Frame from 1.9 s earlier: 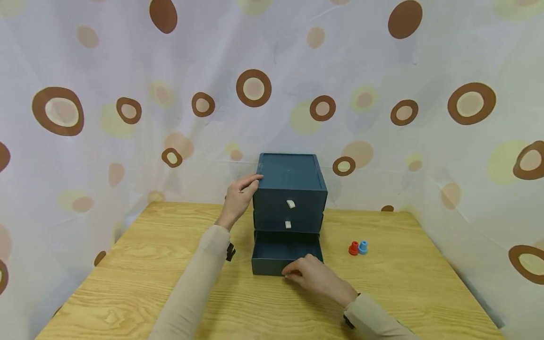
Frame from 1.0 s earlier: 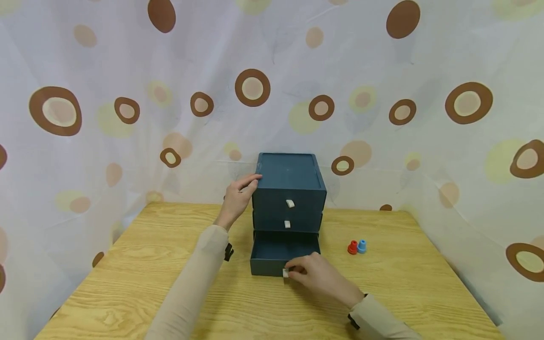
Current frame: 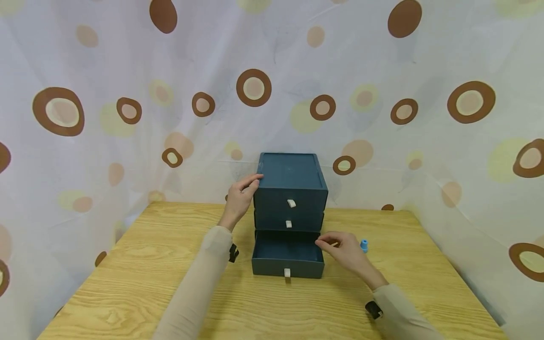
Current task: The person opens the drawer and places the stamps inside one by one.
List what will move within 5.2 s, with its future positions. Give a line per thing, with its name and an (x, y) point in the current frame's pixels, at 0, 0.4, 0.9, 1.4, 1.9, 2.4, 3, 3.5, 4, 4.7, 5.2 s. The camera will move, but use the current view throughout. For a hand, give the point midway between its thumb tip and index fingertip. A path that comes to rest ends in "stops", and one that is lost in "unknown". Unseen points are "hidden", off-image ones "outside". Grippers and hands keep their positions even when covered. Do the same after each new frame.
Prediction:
small blue stamp: (364, 246) (364, 246) (364, 246) (364, 246) (363, 247) (363, 248) (366, 240) (361, 236) (359, 231) (338, 235) (327, 235)
right hand: (321, 240) (331, 235) (347, 232) (362, 232) (364, 240) (365, 244) (366, 234) (362, 228) (360, 224) (340, 229) (327, 230)

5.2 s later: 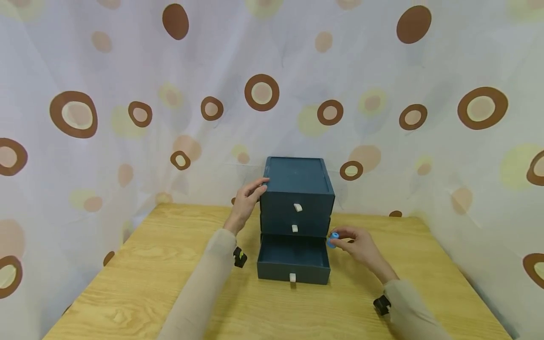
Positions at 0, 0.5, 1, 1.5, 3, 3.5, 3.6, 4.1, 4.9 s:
small blue stamp: (333, 240) (321, 241) (315, 243) (306, 244) (302, 252) stops
right hand: (334, 235) (323, 236) (316, 238) (309, 239) (305, 247) (314, 237) (317, 236) (331, 237) (352, 235)

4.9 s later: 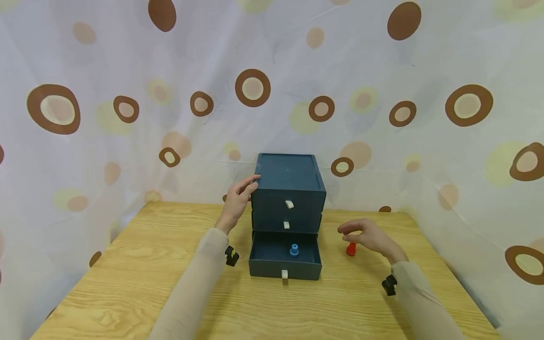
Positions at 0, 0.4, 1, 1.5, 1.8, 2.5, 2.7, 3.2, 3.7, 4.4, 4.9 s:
small red stamp: (351, 249) (351, 249) (351, 249) (350, 248) (349, 246) (335, 242) (329, 242) (318, 242) (309, 242) (294, 243) (286, 244)
right hand: (343, 231) (348, 231) (352, 243) (350, 246) (348, 241) (337, 239) (331, 240) (320, 239) (312, 240) (297, 240) (288, 241)

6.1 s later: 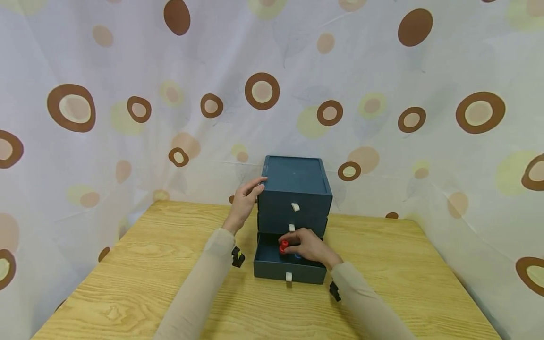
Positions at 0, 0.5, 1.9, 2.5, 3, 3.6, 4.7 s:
right hand: (286, 243) (290, 242) (297, 261) (294, 274) (292, 278) (292, 271) (292, 258)

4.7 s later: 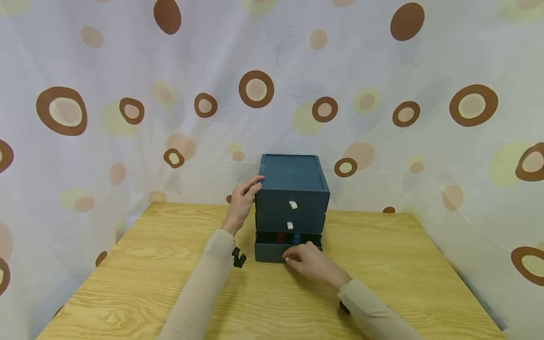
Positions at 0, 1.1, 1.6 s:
right hand: (290, 256) (291, 246) (291, 244)

